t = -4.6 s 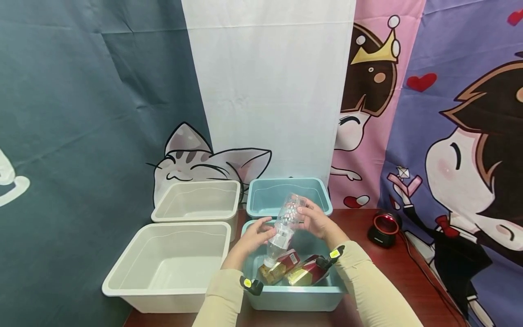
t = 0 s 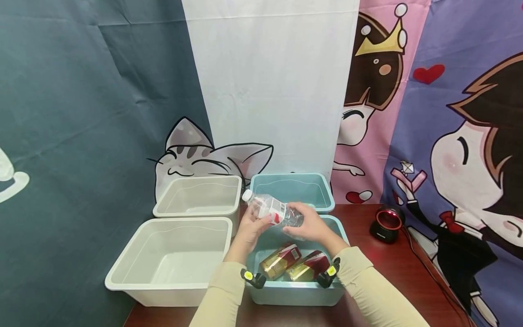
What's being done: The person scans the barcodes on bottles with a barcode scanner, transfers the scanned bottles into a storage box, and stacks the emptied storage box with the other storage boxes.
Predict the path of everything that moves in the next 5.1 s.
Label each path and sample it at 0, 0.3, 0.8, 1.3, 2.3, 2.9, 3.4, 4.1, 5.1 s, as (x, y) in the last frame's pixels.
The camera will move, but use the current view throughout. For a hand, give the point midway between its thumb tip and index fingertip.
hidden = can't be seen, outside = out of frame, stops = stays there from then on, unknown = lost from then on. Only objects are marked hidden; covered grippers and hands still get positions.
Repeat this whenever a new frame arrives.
left hand: (266, 209) (268, 211) (270, 214) (266, 214) (269, 212) (269, 215) (267, 216) (270, 217) (275, 219)

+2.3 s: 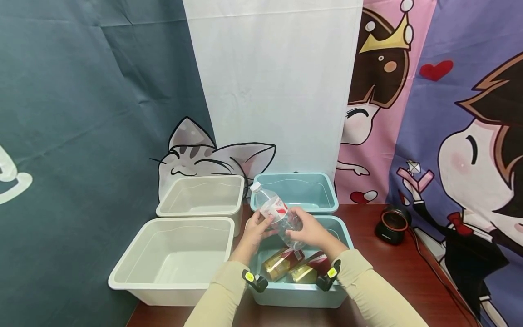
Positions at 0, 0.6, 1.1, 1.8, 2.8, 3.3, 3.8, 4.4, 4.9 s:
clear plastic water bottle with red and white label: (279, 216) (278, 221) (275, 221) (279, 220) (278, 221) (283, 226) (284, 229) (286, 229) (291, 225)
left hand: (271, 213) (271, 215) (269, 216) (272, 217) (277, 220) (282, 226) (284, 228) (286, 229) (278, 219)
right hand: (286, 224) (284, 227) (282, 226) (286, 226) (284, 225) (285, 220) (289, 214) (288, 215) (294, 208)

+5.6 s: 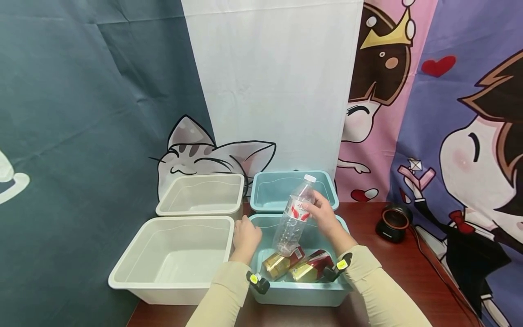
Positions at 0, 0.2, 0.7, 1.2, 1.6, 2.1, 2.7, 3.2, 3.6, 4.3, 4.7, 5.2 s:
clear plastic water bottle with red and white label: (296, 217) (297, 215) (312, 206) (341, 197) (363, 198) (373, 205) (380, 210) (385, 214) (390, 213) (391, 221) (390, 226) (389, 229)
left hand: (249, 223) (249, 227) (249, 228) (248, 225) (248, 228) (248, 237) (250, 231) unknown
right hand: (302, 199) (305, 197) (321, 188) (351, 178) (374, 181) (384, 188) (390, 194) (395, 198) (402, 198) (406, 209) (407, 218) (410, 224)

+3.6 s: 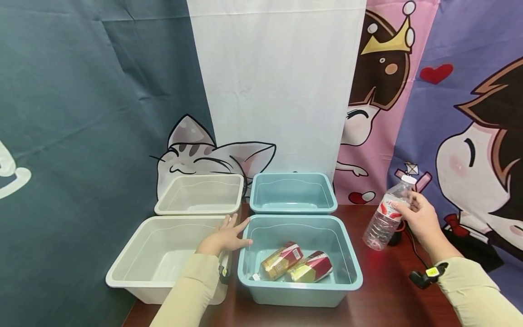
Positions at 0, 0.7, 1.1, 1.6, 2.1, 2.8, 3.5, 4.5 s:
clear plastic water bottle with red and white label: (388, 214) (389, 222) (388, 228) (386, 230) (389, 233) (390, 234) (390, 234) (390, 211)
right hand: (400, 200) (404, 211) (404, 220) (407, 226) (412, 231) (412, 233) (411, 232) (412, 209)

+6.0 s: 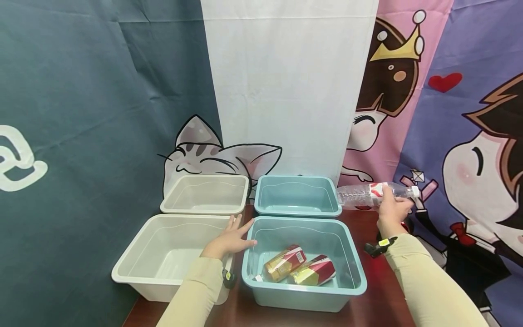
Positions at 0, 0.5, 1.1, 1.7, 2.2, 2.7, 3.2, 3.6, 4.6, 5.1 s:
clear plastic water bottle with red and white label: (374, 193) (362, 192) (354, 191) (350, 188) (340, 188) (329, 189) (314, 188) (307, 187) (277, 188) (260, 192)
right hand: (392, 193) (379, 190) (371, 189) (365, 186) (355, 185) (342, 185) (328, 182) (321, 181) (289, 185) (271, 189)

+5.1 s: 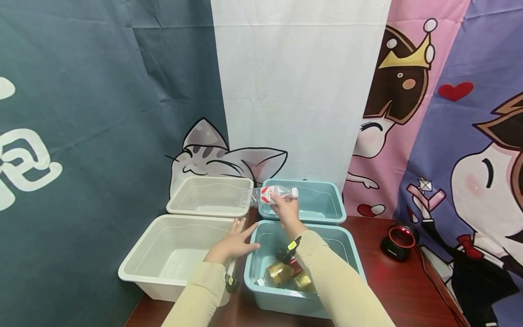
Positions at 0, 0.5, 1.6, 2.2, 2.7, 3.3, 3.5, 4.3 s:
clear plastic water bottle with red and white label: (265, 196) (248, 200) (217, 205) stops
right hand: (276, 193) (265, 196) (267, 196) (271, 194) (274, 205) (273, 242) (274, 252) (279, 268)

